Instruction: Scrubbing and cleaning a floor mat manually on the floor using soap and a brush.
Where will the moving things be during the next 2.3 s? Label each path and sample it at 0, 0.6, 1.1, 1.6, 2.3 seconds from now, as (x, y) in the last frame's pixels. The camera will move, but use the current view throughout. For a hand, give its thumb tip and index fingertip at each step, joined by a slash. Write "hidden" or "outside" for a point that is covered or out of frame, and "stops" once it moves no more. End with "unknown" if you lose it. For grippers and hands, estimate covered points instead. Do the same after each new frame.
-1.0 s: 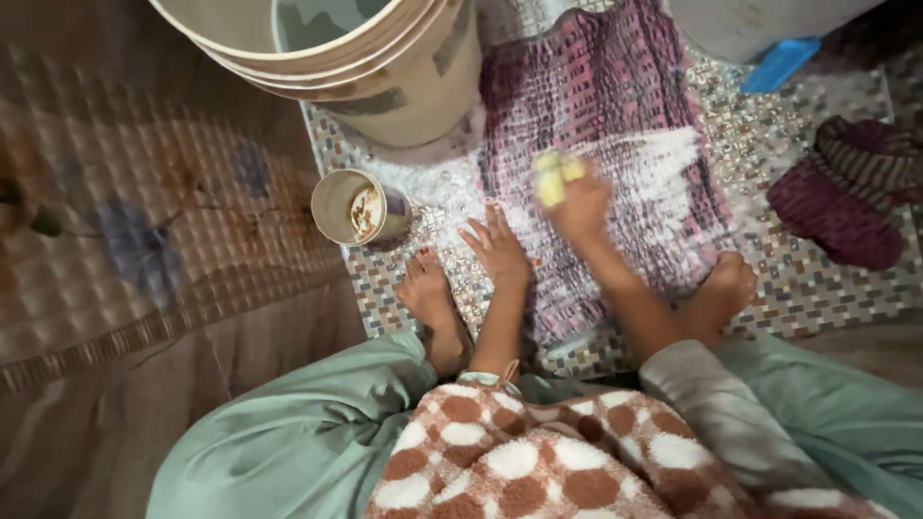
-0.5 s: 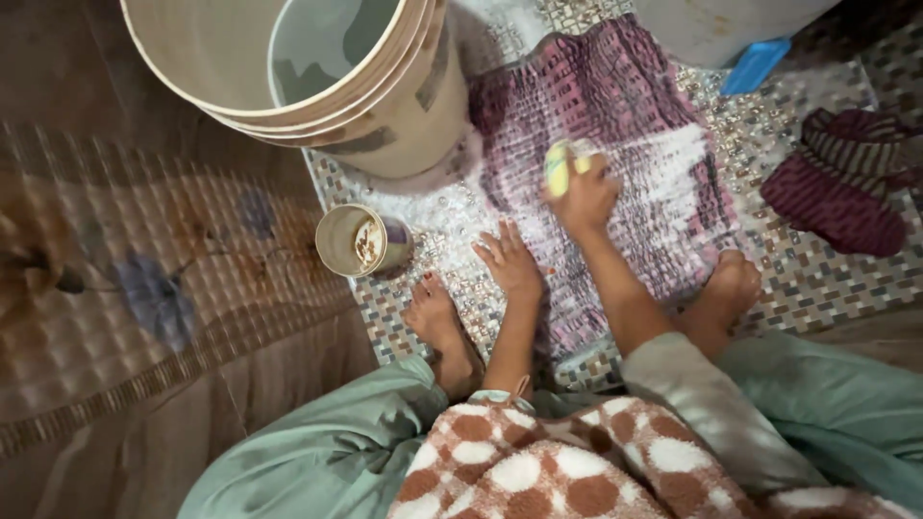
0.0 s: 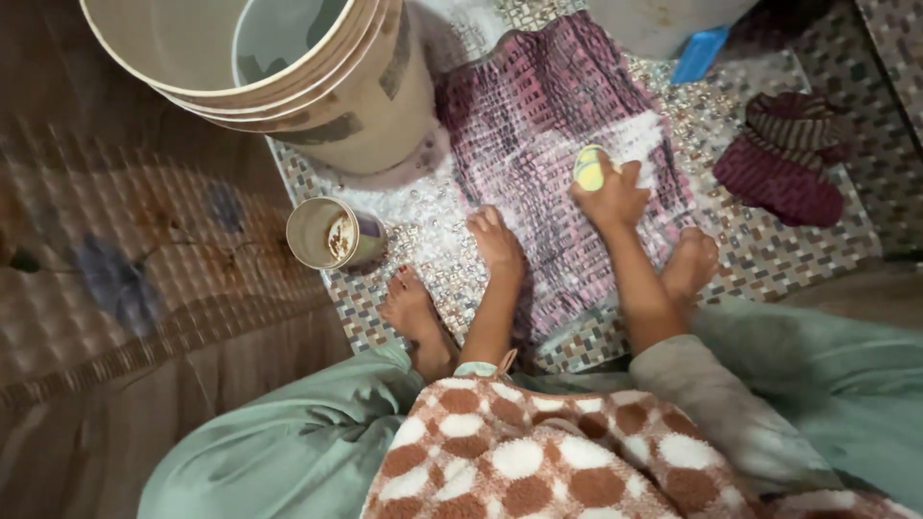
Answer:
yellow scrub brush: (590, 169) (581, 219) (592, 181) (627, 172) (507, 236)
pink and purple woven floor mat: (562, 173) (552, 227) (571, 220) (561, 221) (569, 218)
left hand: (503, 231)/(487, 217) (521, 297)/(504, 280) (537, 266)/(477, 215) (525, 263)/(463, 214) (511, 248)/(461, 219)
right hand: (574, 188)/(602, 153) (563, 237)/(578, 203) (566, 207)/(585, 166) (589, 193)/(630, 163) (555, 199)/(578, 177)

